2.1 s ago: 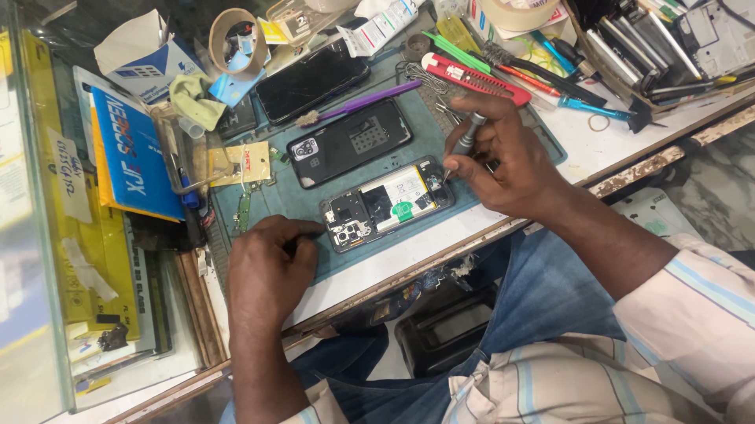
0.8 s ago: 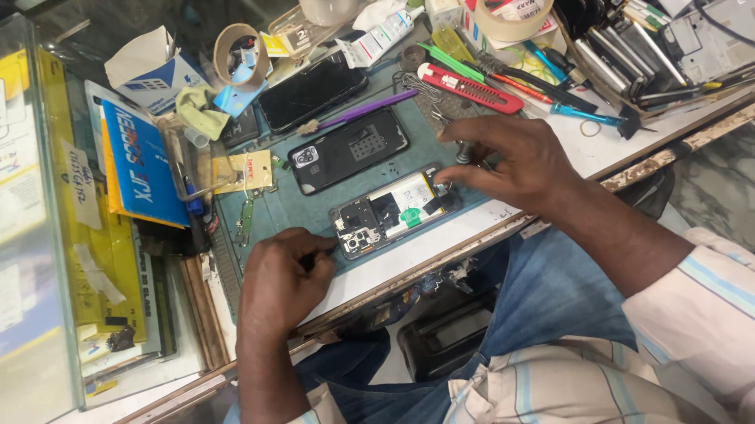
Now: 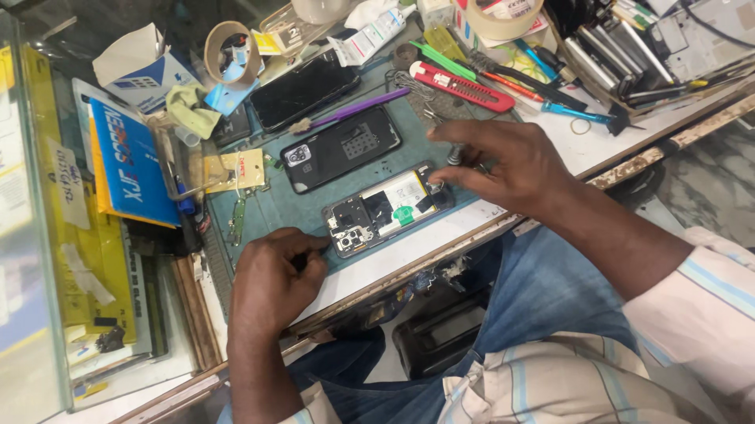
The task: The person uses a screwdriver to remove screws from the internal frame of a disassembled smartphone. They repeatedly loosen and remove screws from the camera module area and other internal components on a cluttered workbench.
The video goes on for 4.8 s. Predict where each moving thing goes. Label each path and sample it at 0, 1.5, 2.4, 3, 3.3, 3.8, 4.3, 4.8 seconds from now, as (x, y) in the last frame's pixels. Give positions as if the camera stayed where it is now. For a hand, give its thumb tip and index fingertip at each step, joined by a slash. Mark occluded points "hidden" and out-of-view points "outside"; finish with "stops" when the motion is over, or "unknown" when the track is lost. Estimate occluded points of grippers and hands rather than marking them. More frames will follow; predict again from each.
silver precision screwdriver: (455, 157) (439, 141) (403, 164) (393, 176) (393, 175) (391, 176) stops
left hand: (315, 260)/(323, 238) (360, 208)/(355, 191) (343, 189)/(357, 205) (340, 189)/(355, 205) (342, 189)/(354, 203) (334, 187)/(351, 204) (332, 188)/(350, 203) (338, 189)/(354, 205)
right hand: (441, 180)/(432, 128) (426, 146)/(438, 90) (400, 180)/(413, 115) (391, 193)/(400, 136) (391, 194)/(401, 136) (392, 193)/(401, 141) (389, 195)/(397, 142) (382, 197)/(392, 142)

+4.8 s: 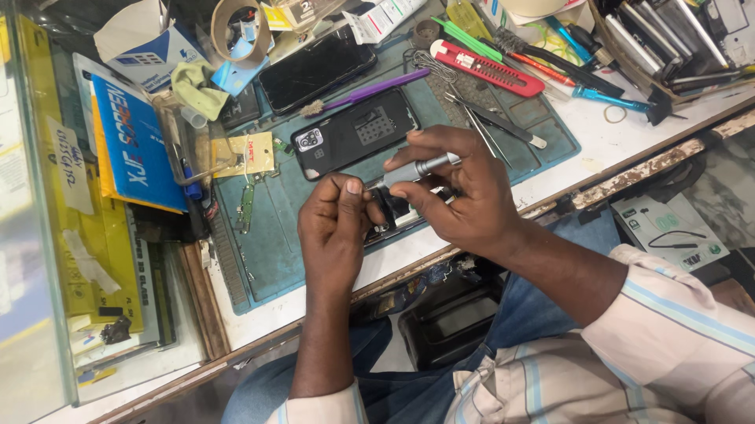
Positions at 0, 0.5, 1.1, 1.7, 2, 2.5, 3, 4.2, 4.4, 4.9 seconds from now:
silver precision screwdriver: (408, 173) (384, 145) (331, 168) (326, 176) (313, 185) (324, 168) (326, 172) (321, 168) (338, 109) (394, 65)
opened smartphone with exposed internals: (400, 208) (400, 208) (381, 210) (382, 212) (392, 208) (396, 206) (398, 208) (399, 206) (399, 200) (404, 197)
left hand: (353, 181)/(369, 197) (313, 203)/(305, 198) (353, 253)/(326, 222) (352, 252)/(326, 222) (354, 252)/(328, 222) (352, 249)/(329, 220) (355, 249)/(329, 227) (353, 249)/(332, 219) stops
right hand: (400, 190)/(415, 134) (373, 169)/(372, 97) (329, 193)/(294, 139) (319, 204)/(285, 154) (314, 211)/(269, 182) (318, 201)/(291, 154) (320, 209)/(287, 164) (317, 204)/(280, 152) (329, 141)/(311, 76) (383, 84)/(381, 16)

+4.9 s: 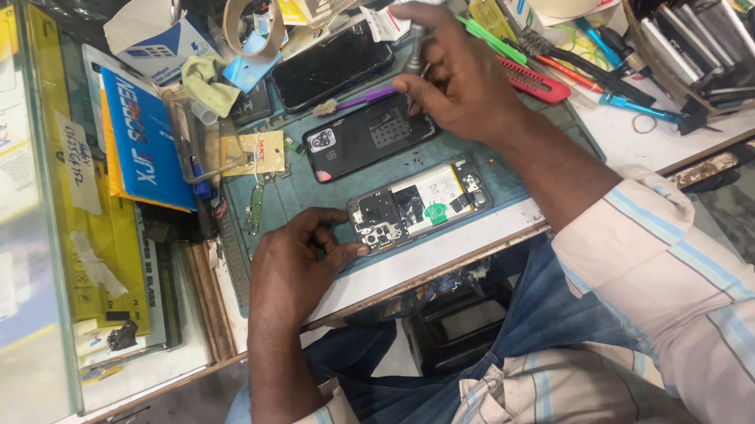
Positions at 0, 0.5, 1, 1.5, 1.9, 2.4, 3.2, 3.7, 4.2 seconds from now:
silver precision screwdriver: (414, 64) (415, 57) (427, 46) (428, 45) (420, 55) (414, 66) (390, 106) (383, 123) (380, 125)
left hand: (363, 255)/(342, 221) (364, 254)/(341, 222) (366, 254)/(342, 221) (366, 257)/(341, 223) (365, 258)/(341, 224) (365, 257)/(342, 225) (378, 203)/(354, 163) (371, 195)/(368, 184) (367, 193)/(369, 189)
right hand: (401, 84)/(402, 11) (394, 70)/(406, 9) (411, 53)/outside (409, 51)/outside (398, 67)/(416, 12) (394, 80)/(409, 24) (377, 116)/(372, 50) (372, 135)/(361, 80) (371, 141)/(361, 86)

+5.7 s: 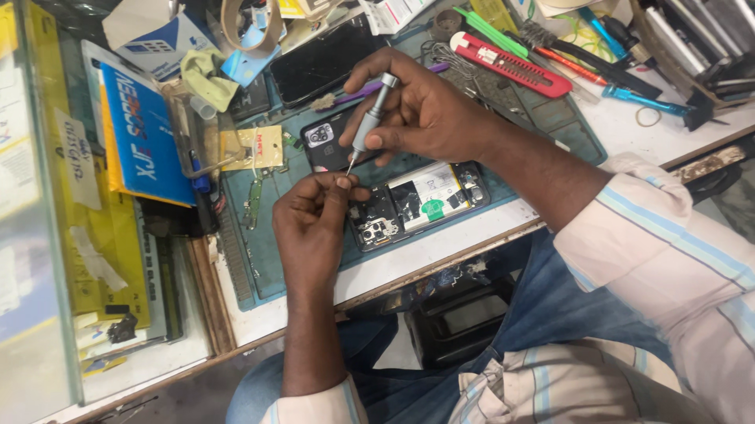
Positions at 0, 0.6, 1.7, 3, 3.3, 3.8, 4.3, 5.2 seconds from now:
silver precision screwdriver: (367, 125) (378, 113) (369, 133) (362, 193) (372, 231) (362, 225) (361, 226) (349, 245)
opened smartphone with exposed internals: (418, 201) (418, 201) (418, 201) (418, 201) (429, 187) stops
left hand: (344, 180)/(354, 180) (350, 185)/(350, 178) (349, 186)/(349, 179) (337, 217)/(334, 207) (345, 228)/(340, 217) (342, 229)/(340, 222) (342, 229)/(339, 223) (342, 228)/(330, 223)
right hand: (369, 139)/(352, 89) (378, 121)/(364, 66) (372, 143)/(354, 99) (361, 222)/(326, 168) (371, 249)/(334, 207) (365, 246)/(328, 203) (363, 246)/(326, 205) (346, 263)/(299, 227)

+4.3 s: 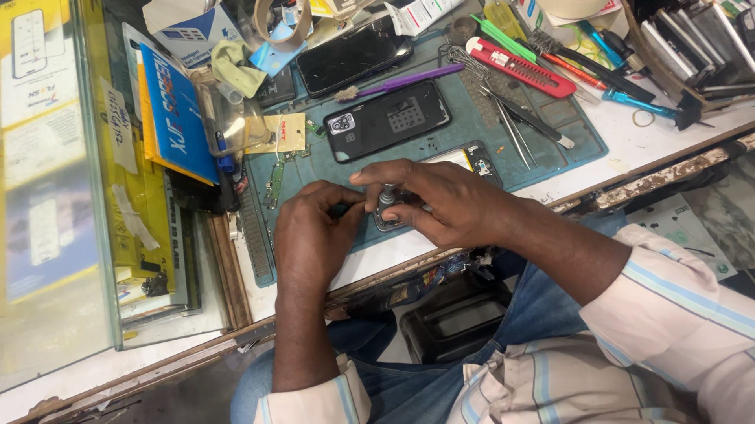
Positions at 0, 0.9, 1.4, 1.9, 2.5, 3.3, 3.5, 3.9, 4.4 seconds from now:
silver precision screwdriver: (387, 198) (377, 212) (380, 208) (374, 209) (369, 218) (415, 165) (407, 178) stops
opened smartphone with exposed internals: (441, 170) (446, 167) (444, 168) (442, 170) (433, 171) (423, 196) stops
left hand: (362, 209)/(359, 203) (363, 209)/(352, 203) (368, 211)/(354, 204) (357, 211)/(354, 205) (356, 213)/(353, 207) (377, 208)/(374, 196) stops
right hand: (386, 219)/(358, 174) (371, 231)/(336, 189) (379, 230)/(345, 190) (368, 230)/(334, 189) (372, 239)/(336, 207) (411, 180)/(425, 116) (403, 193)/(409, 137) (399, 194)/(403, 138) (406, 192)/(411, 148)

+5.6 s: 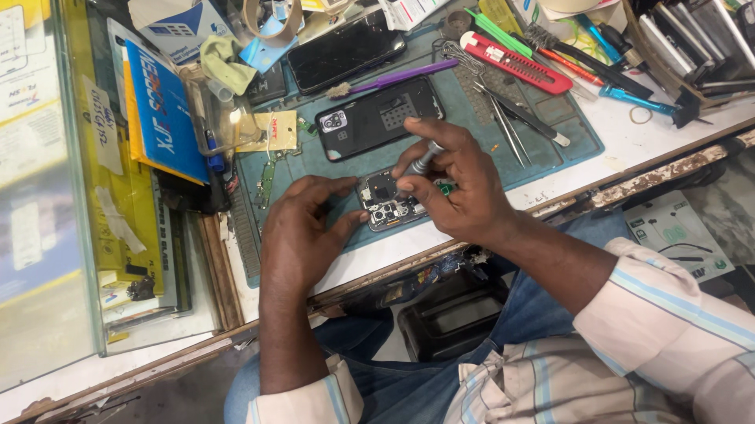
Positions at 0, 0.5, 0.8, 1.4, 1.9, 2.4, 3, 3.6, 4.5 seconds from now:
silver precision screwdriver: (421, 163) (443, 151) (443, 149) (416, 162) (385, 184) (368, 192) (362, 193) (359, 194) (355, 196)
opened smartphone with exposed internals: (419, 190) (421, 187) (414, 186) (418, 185) (413, 187) (413, 187) (418, 185) (434, 166) (433, 168)
left hand: (368, 222)/(353, 184) (390, 244)/(355, 180) (390, 245)/(354, 178) (387, 244)/(353, 176) (385, 238)/(351, 175) (381, 238)/(347, 184) (385, 236)/(349, 194) (380, 237)/(358, 186) (387, 237)/(348, 193)
right hand: (402, 180)/(411, 119) (424, 169)/(439, 107) (426, 170)/(445, 100) (398, 184)/(404, 119) (374, 206)/(363, 148) (362, 218)/(338, 165) (358, 221)/(330, 172) (354, 234)/(326, 190) (352, 223)/(314, 163)

